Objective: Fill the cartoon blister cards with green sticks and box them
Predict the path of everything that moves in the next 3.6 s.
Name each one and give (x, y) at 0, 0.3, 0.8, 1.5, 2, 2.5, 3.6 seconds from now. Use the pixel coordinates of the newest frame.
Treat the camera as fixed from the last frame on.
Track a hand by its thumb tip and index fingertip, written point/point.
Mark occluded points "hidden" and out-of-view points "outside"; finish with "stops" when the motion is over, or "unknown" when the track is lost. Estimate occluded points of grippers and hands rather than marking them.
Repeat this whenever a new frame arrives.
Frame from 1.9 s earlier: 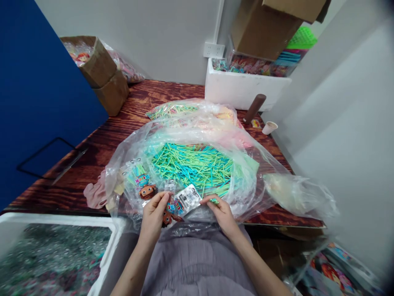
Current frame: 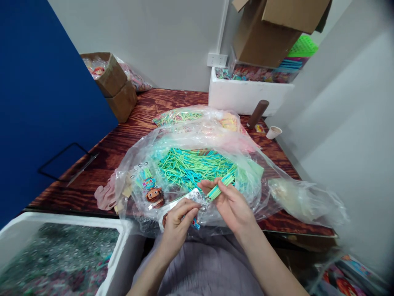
cartoon blister card: (188, 208) (190, 208) (196, 209) (194, 211) (167, 196) hidden (147, 184)
bunch of green sticks: (221, 187) (207, 193) (200, 200) (195, 207) (169, 193) hidden hidden
left hand: (198, 209)/(203, 209) (197, 207)/(202, 206) (202, 211)/(200, 193) (202, 215)/(202, 212) (172, 196)/(169, 194) unknown
right hand: (217, 180)/(213, 185) (204, 197)/(203, 179) (217, 204)/(218, 176) (203, 207)/(197, 207) (205, 190)/(199, 185) (214, 165)/(211, 166) (235, 174)/(228, 169)

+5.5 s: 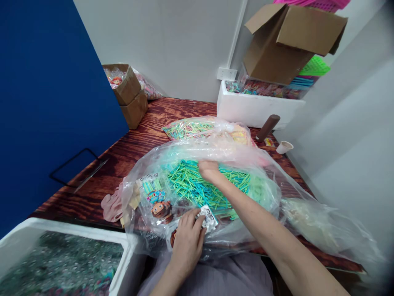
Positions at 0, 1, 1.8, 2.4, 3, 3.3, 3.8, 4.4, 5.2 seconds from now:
bunch of green sticks: hidden (228, 216) (233, 222) (233, 222) (235, 222) (247, 200) (229, 193) (229, 192) (227, 202)
left hand: (202, 228)/(207, 218) (226, 197)/(228, 189) (201, 224)/(196, 211) (196, 212)/(196, 218) (193, 214)/(197, 204) (192, 214)/(195, 211) (193, 217)/(197, 214) (198, 222)/(202, 220) (207, 227)/(210, 230)

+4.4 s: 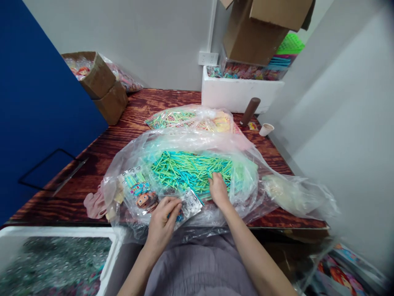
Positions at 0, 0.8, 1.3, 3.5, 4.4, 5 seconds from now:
cartoon blister card: (185, 208) (185, 211) (188, 210) (143, 189) (141, 192) (141, 192)
bunch of green sticks: (213, 177) (202, 183) (196, 196) hidden hidden hidden
left hand: (180, 206)/(185, 205) (188, 209)/(192, 212) (188, 210)/(191, 212) (136, 177)/(126, 171) (195, 176)/(193, 164) (206, 185)/(210, 180)
right hand: (211, 179)/(213, 180) (203, 176)/(202, 176) (195, 191)/(192, 193) (182, 155)/(178, 154) (206, 184)/(210, 189) (204, 205)/(202, 204)

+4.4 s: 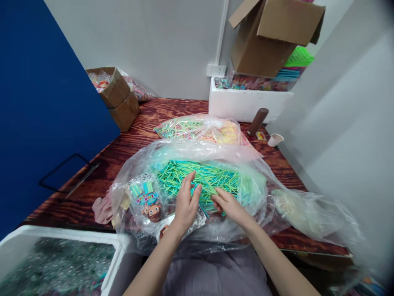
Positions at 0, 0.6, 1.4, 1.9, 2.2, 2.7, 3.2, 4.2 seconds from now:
bunch of green sticks: hidden (211, 210) (214, 208) (216, 207) (221, 193) (225, 197) (219, 209) (219, 210)
left hand: (199, 186)/(198, 174) (210, 197)/(215, 192) (215, 204)/(221, 203) (188, 211)/(192, 207) (186, 217)/(190, 210) (190, 219)/(186, 206) (186, 214)/(187, 219) (180, 211)/(184, 208)
right hand: (211, 196)/(215, 201) (208, 218)/(206, 216) (208, 229)/(205, 227) (213, 211)/(212, 211) (217, 193)/(216, 195) (221, 198)/(219, 197) (213, 210)/(209, 210) (215, 211)/(213, 210)

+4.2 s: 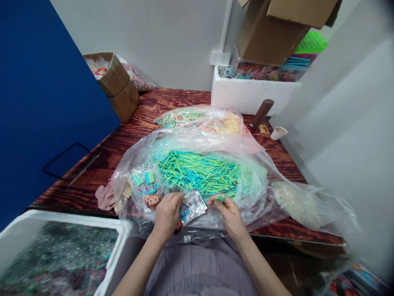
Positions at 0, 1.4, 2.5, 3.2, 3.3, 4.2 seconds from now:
cartoon blister card: (188, 210) (185, 210) (187, 214) (188, 216) (188, 215) (184, 225)
bunch of green sticks: (220, 199) hidden (209, 181) (200, 197) (195, 202) (190, 215)
left hand: (181, 199)/(185, 196) (179, 198)/(184, 198) (190, 205)/(193, 207) (191, 204)/(194, 204) (190, 203)/(193, 201) (192, 206)/(191, 202)
right hand: (216, 200)/(213, 199) (224, 186)/(220, 187) (207, 176)/(204, 181) (199, 191)/(194, 182) (204, 188)/(203, 174) (193, 205)/(188, 208)

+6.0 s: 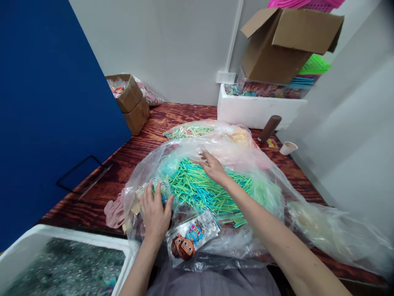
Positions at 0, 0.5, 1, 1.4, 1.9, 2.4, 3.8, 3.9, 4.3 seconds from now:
cartoon blister card: (156, 194) (156, 194) (156, 206) (157, 207) (158, 207) (160, 207) hidden hidden hidden
stack of filled cartoon cards: (158, 199) (158, 199) (157, 207) (158, 207) (159, 207) (160, 207) (161, 208) (162, 211) (167, 217)
left hand: (171, 196)/(161, 183) (178, 174)/(177, 161) (149, 203)/(145, 209) (151, 206)/(140, 201) unknown
right hand: (200, 161)/(197, 153) (192, 158)/(190, 153) (178, 193)/(175, 195) (183, 203)/(181, 205) (213, 221)/(209, 212) (207, 229)/(207, 211) (165, 217)/(167, 199) (165, 219)/(165, 205) (171, 219)/(168, 209)

